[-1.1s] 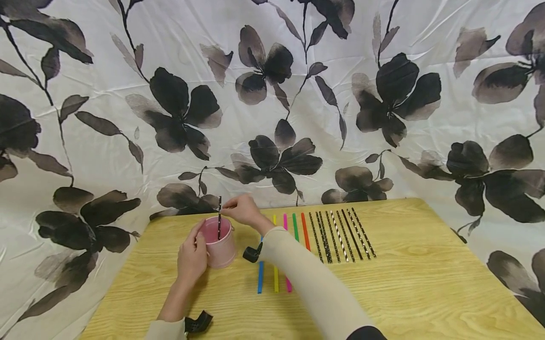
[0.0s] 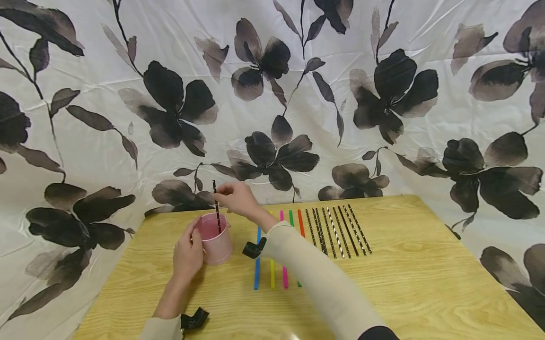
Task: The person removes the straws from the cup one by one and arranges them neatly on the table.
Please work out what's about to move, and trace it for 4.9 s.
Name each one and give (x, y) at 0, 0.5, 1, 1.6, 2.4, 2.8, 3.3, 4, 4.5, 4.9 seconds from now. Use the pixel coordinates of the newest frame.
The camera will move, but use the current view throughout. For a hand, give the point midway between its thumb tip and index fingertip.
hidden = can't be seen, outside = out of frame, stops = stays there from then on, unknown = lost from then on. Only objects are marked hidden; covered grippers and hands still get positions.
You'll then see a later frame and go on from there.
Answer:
black straw with gold pattern: (217, 208) (236, 187) (275, 192) (308, 183) (359, 193) (371, 206) (375, 222) (376, 223) (372, 225) (369, 225)
right hand: (208, 195) (230, 170) (260, 163) (299, 160) (342, 176) (353, 188) (356, 199) (358, 208) (354, 210) (350, 212)

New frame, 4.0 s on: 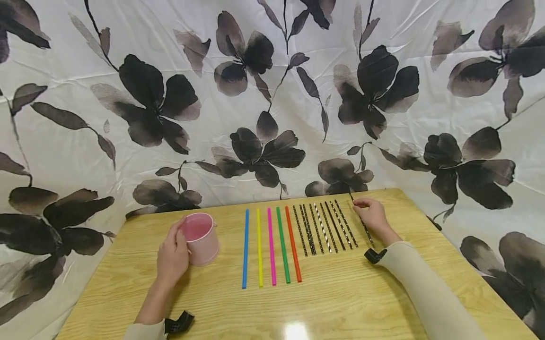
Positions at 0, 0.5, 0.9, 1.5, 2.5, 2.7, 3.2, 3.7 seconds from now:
right hand: (344, 203) (340, 205) (337, 207) stops

